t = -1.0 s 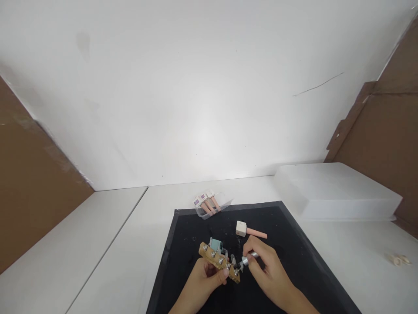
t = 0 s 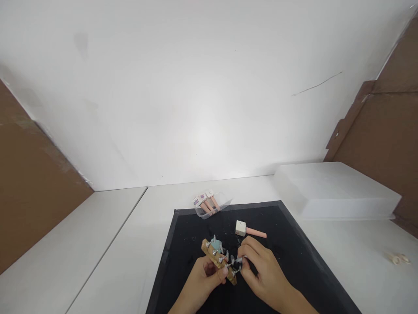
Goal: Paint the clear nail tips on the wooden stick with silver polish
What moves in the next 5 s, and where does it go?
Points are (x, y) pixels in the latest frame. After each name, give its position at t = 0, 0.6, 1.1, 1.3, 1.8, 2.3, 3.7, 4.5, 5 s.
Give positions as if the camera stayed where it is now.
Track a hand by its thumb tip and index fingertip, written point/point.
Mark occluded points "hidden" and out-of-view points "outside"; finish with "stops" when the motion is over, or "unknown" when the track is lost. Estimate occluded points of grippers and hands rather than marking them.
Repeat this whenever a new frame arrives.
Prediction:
silver polish brush cap: (242, 260) (238, 257) (237, 253) (237, 253) (237, 253) (244, 252) (245, 249) (243, 253) (247, 242)
left hand: (228, 269)/(229, 268) (228, 267)/(229, 267) (227, 264)/(229, 266) (228, 265)/(229, 267) (228, 265)/(230, 268) (225, 260)/(226, 262) (223, 258)/(225, 261) (220, 256)/(225, 259) (223, 261)/(228, 264)
right hand: (247, 259)/(239, 263) (244, 256)/(235, 257) (243, 254)/(234, 255) (243, 254)/(234, 255) (243, 252)/(235, 253) (247, 251)/(242, 257) (246, 249)/(240, 252) (243, 252)/(237, 256) (246, 242)/(242, 240)

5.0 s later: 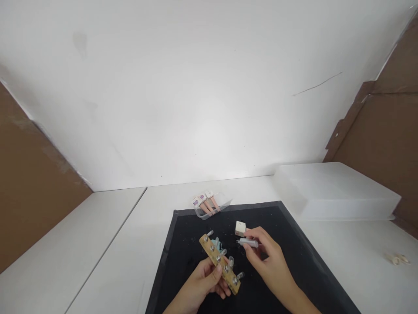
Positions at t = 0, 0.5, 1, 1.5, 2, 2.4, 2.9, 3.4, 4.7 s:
wooden stick with clear nail tips: (220, 264) (220, 264) (221, 264) (221, 265) (222, 267) (222, 267) (196, 254) (194, 249) (198, 241)
silver polish brush cap: (248, 242) (249, 252) (244, 258) (248, 252) (246, 251) (247, 257) (255, 236) (247, 240) (236, 249)
left hand: (224, 262)/(229, 265) (227, 270)/(228, 263) (229, 272)/(231, 265) (229, 272)/(230, 264) (229, 276)/(230, 266) (230, 276)/(230, 267) (195, 255)/(204, 249) (191, 245)/(198, 245) (199, 237)/(208, 236)
right hand: (247, 242)/(243, 241) (246, 254)/(243, 251) (241, 259)/(237, 259) (245, 252)/(242, 254) (242, 252)/(240, 253) (244, 258)/(240, 261) (250, 233)/(248, 235) (241, 240)/(240, 240) (236, 252)/(230, 247)

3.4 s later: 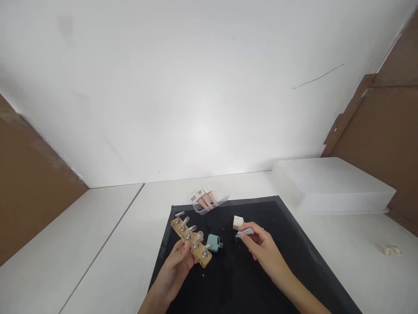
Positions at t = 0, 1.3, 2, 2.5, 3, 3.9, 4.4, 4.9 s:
wooden stick with clear nail tips: (191, 242) (195, 234) (195, 234) (194, 234) (200, 238) (204, 236) (200, 231) (198, 230)
silver polish brush cap: (245, 233) (234, 242) (235, 243) (238, 243) stops
left hand: (188, 239)/(196, 238) (196, 231)/(206, 229) (195, 231)/(206, 231) (194, 230)/(205, 229) (198, 234)/(209, 229) (208, 237)/(211, 221) (203, 231)/(210, 223) (199, 228)/(208, 224)
right hand: (239, 233)/(238, 233) (234, 245)/(228, 240) (237, 245)/(230, 242) (239, 245)/(233, 244) (240, 242)/(234, 240) stops

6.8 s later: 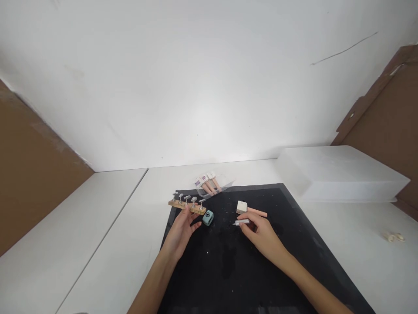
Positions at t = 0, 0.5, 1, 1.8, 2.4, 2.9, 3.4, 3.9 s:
wooden stick with clear nail tips: (187, 207) (183, 208) (183, 208) (188, 212) (193, 215) (199, 220) (207, 225) (209, 229)
silver polish brush cap: (242, 222) (229, 230) (230, 226) (240, 211) (250, 207) (257, 204) (245, 222) (240, 224)
left hand: (188, 204)/(196, 204) (184, 205)/(193, 203) (183, 206)/(193, 204) (189, 208)/(198, 209) (191, 210)/(199, 210) (197, 215)/(206, 214) (210, 221)/(216, 222) (216, 227)/(219, 227)
right hand: (241, 223)/(237, 222) (228, 229)/(223, 229) (231, 224)/(225, 225) (241, 205)/(235, 209) (250, 204)/(244, 205) (255, 204)/(257, 202) (241, 217)/(244, 222) (234, 219)/(236, 224)

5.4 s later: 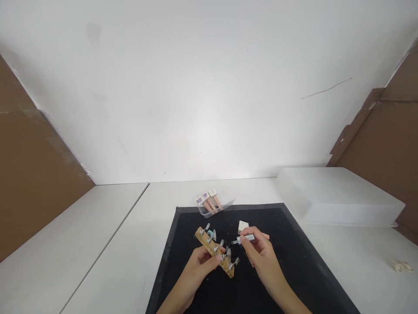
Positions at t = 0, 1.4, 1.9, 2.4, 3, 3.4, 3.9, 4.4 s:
silver polish brush cap: (245, 239) (251, 241) (244, 245) (250, 243) (245, 246) (250, 243) (246, 251) (251, 242)
left hand: (223, 253)/(225, 251) (220, 248)/(224, 250) (224, 253)/(226, 255) (222, 254)/(225, 253) (227, 263)/(227, 256) (225, 263)/(225, 256) (228, 265)/(227, 264) (224, 262)/(225, 261)
right hand: (240, 235)/(241, 239) (243, 237)/(247, 244) (237, 244)/(240, 250) (242, 240)/(246, 247) (237, 244)/(240, 248) (241, 239)/(245, 246) (237, 250)/(242, 256) (242, 238)/(247, 246)

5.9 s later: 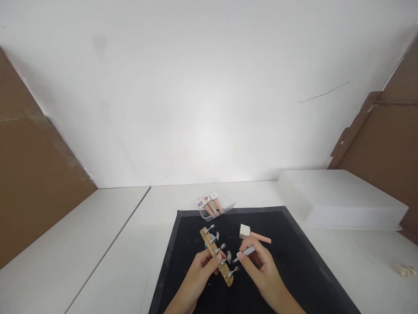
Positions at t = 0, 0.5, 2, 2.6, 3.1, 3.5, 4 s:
wooden stick with clear nail tips: (217, 256) (217, 260) (216, 263) stops
silver polish brush cap: (246, 253) (248, 249) (250, 241) (249, 245) (244, 249) (244, 252) (244, 255)
left hand: (223, 252)/(226, 256) (221, 256)/(226, 259) (221, 256)/(224, 261) (215, 252)/(222, 271) unknown
right hand: (240, 251)/(241, 257) (241, 246)/(242, 251) (242, 239)/(245, 241) (244, 245)/(243, 243) (241, 252)/(239, 250) (241, 255)/(238, 256) (243, 258)/(238, 259)

